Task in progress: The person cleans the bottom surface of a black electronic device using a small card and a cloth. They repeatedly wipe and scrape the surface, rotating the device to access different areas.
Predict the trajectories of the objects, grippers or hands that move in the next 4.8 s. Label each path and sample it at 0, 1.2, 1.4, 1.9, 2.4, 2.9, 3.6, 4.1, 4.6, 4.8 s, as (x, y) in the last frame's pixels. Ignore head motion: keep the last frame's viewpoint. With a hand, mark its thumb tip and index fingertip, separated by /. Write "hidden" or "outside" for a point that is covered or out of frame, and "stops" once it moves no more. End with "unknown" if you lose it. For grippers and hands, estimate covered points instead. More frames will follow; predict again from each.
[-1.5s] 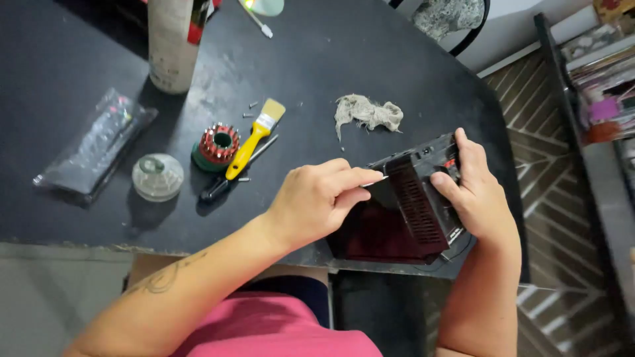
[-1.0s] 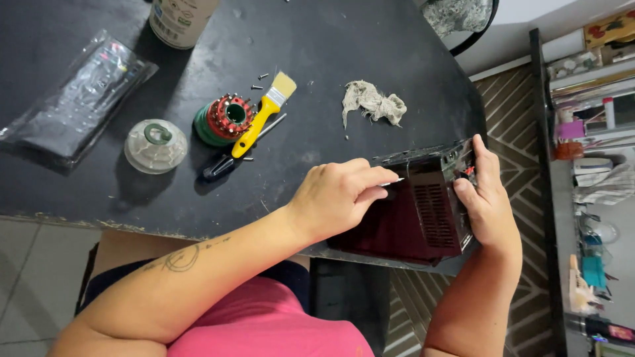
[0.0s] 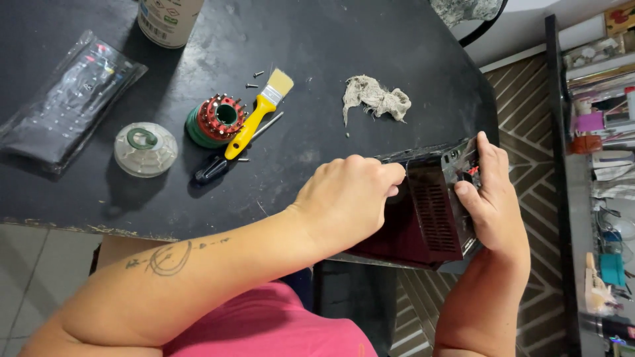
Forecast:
black electronic device: (419, 206) (422, 205) (425, 207) (428, 206) (420, 207) (407, 207) (410, 207) (406, 209) stops
orange-handled screwdriver: (403, 177) (402, 178) (400, 180) (404, 178) (408, 176) (368, 176) (400, 178) (375, 179) (327, 184) (316, 179)
left hand: (379, 191)/(380, 198) (380, 190)/(402, 177) (391, 188)/(396, 189) (394, 190)/(396, 193) (397, 183)/(402, 188) (359, 188)/(369, 173) (382, 188)/(397, 176) (354, 190)/(373, 177) (310, 194)/(317, 195) (313, 189)/(315, 177)

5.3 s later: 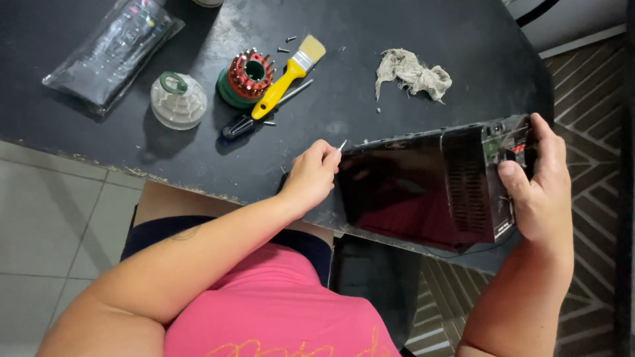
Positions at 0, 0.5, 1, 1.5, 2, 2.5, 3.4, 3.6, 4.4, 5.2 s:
black electronic device: (433, 186) (450, 209) (477, 189) (456, 159) (439, 173) (428, 173) (414, 175) stops
orange-handled screwdriver: (341, 148) (353, 159) (396, 116) (378, 103) (396, 126) (372, 146) (378, 149) stops
left hand: (335, 153)/(338, 164) (348, 168)/(350, 176) (393, 129)/(388, 139) (374, 113)/(370, 116) (399, 132)/(391, 134) (365, 159)/(371, 142) (347, 173)/(375, 142) (355, 168)/(376, 145) (353, 170)/(378, 145) (370, 165)/(380, 151)
right hand: (505, 164)/(536, 117) (530, 225)/(567, 163) (533, 205)/(581, 198) (483, 206)/(532, 196) (454, 216)/(474, 201) (523, 216)/(503, 193) (460, 92)/(422, 81) (457, 92)/(423, 85) (455, 100)/(425, 86) (455, 100)/(420, 81)

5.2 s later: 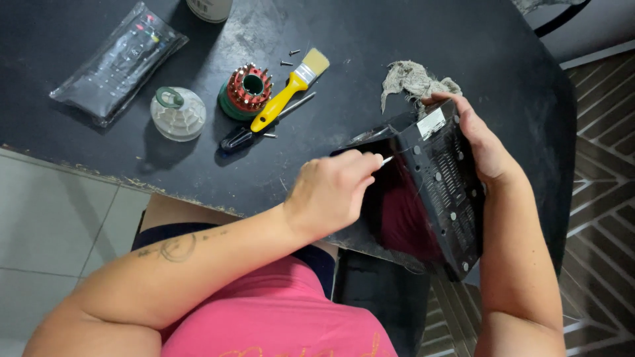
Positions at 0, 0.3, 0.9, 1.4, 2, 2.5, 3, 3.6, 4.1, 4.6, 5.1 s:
orange-handled screwdriver: (385, 161) (386, 160) (368, 173) (374, 168) (386, 156) (377, 159) (386, 153) (378, 157) (370, 154) (358, 167) (373, 160)
left hand: (371, 178)/(382, 164) (352, 174)/(381, 158) (368, 181)/(374, 169) (369, 178)/(380, 158) (355, 186)/(381, 153) (369, 170)/(380, 161) (372, 173)/(381, 151) (374, 168)/(383, 150) (358, 171)/(366, 151) (352, 180)/(358, 160) (365, 173)/(373, 153)
right hand: (461, 112)/(426, 92) (462, 116)/(425, 95) (436, 123)/(426, 97) (435, 123)/(424, 97) (438, 120)/(428, 96) (435, 120)/(427, 96) (439, 119)/(431, 94) (439, 119)/(432, 94) (429, 134)/(432, 98) (425, 123)/(433, 98) (436, 120)/(423, 101)

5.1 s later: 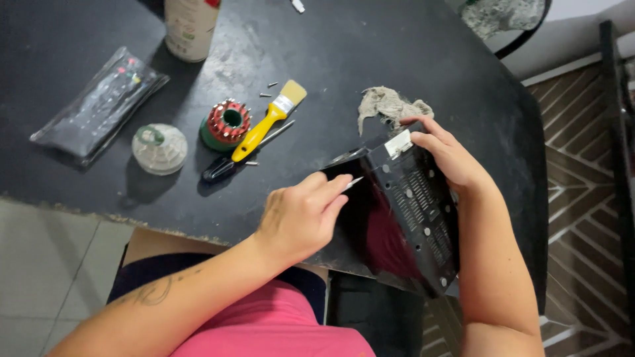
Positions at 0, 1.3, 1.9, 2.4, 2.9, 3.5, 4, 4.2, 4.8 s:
black electronic device: (399, 208) (395, 210) (384, 214) stops
orange-handled screwdriver: (350, 183) (349, 175) (335, 187) (341, 182) (343, 181) (343, 182) (348, 185) (351, 185) (353, 182)
left hand: (343, 196)/(349, 177) (343, 189)/(346, 179) (329, 200)/(333, 191) (324, 201)/(336, 181) (320, 209)/(333, 189) (324, 196)/(337, 195) (340, 191)/(345, 202) (344, 191)/(349, 202) (341, 192)/(344, 192)

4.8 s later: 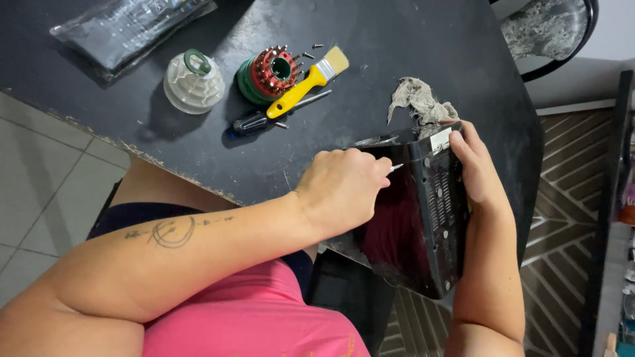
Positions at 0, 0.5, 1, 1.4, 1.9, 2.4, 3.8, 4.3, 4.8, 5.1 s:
black electronic device: (413, 206) (410, 208) (411, 205) (411, 205) (406, 209) (444, 217) stops
orange-handled screwdriver: (393, 169) (386, 173) (386, 181) (385, 182) (394, 214) (318, 167) hidden hidden (283, 155) (283, 155)
red and white card: hidden hidden hidden hidden hidden hidden hidden outside outside (403, 356)
left hand: (379, 177)/(379, 178) (382, 178)/(386, 179) (387, 186)/(390, 188) (384, 189)/(386, 186) (398, 227)/(395, 234) (325, 190)/(331, 177) unknown
right hand: (444, 135)/(434, 124) (447, 132)/(438, 123) (446, 134)/(441, 123) (446, 133)/(440, 122) (446, 136)/(441, 125) (535, 191)/(532, 182) outside outside unknown

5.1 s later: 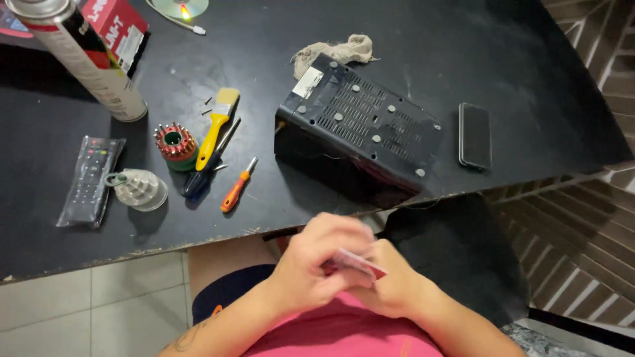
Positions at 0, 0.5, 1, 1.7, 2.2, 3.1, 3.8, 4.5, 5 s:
black electronic device: (357, 129) (351, 134) (333, 132) (344, 140) (342, 143) (335, 142) (333, 142) (340, 143) (337, 124)
red and white card: (357, 263) (277, 163) (269, 139) (284, 122) (286, 129) (327, 194) (341, 207) (283, 179) hidden
left hand: (362, 269)/(366, 244) (278, 157)/(267, 130) (272, 130)/(256, 110) (281, 109)/(277, 103) (282, 118)/(285, 118) (329, 175)/(330, 178) (344, 191)/(347, 191) (291, 161)/(285, 161) (293, 76)/(294, 77)
right hand: (348, 276)/(339, 271) (418, 136)/(426, 109) (393, 130)/(406, 104) (343, 110)/(352, 68) (342, 113)/(345, 71) (341, 111)/(347, 71) (336, 113)/(342, 72) (342, 114)/(348, 74) (339, 166)/(341, 103)

